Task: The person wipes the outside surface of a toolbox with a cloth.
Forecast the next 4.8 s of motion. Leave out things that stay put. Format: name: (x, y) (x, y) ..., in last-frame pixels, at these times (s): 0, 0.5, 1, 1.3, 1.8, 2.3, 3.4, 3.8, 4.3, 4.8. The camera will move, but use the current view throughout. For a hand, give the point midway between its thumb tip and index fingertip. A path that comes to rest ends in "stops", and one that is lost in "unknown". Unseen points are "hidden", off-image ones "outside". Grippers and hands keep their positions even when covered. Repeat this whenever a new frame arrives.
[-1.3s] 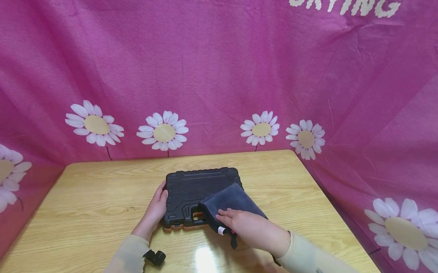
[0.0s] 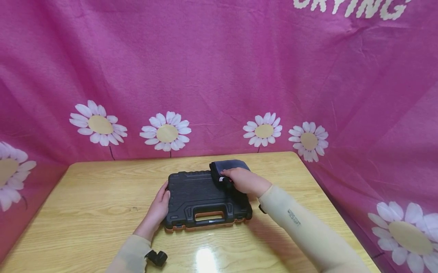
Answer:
folded dark gray cloth: (229, 171) (229, 168) (234, 174) (236, 185) (239, 196) (239, 204) (273, 180) (273, 176) (268, 185) (270, 191)
right hand: (229, 174) (230, 169) (232, 179) (234, 191) (237, 206) (237, 216) (277, 167) (275, 168) (262, 185) (261, 193)

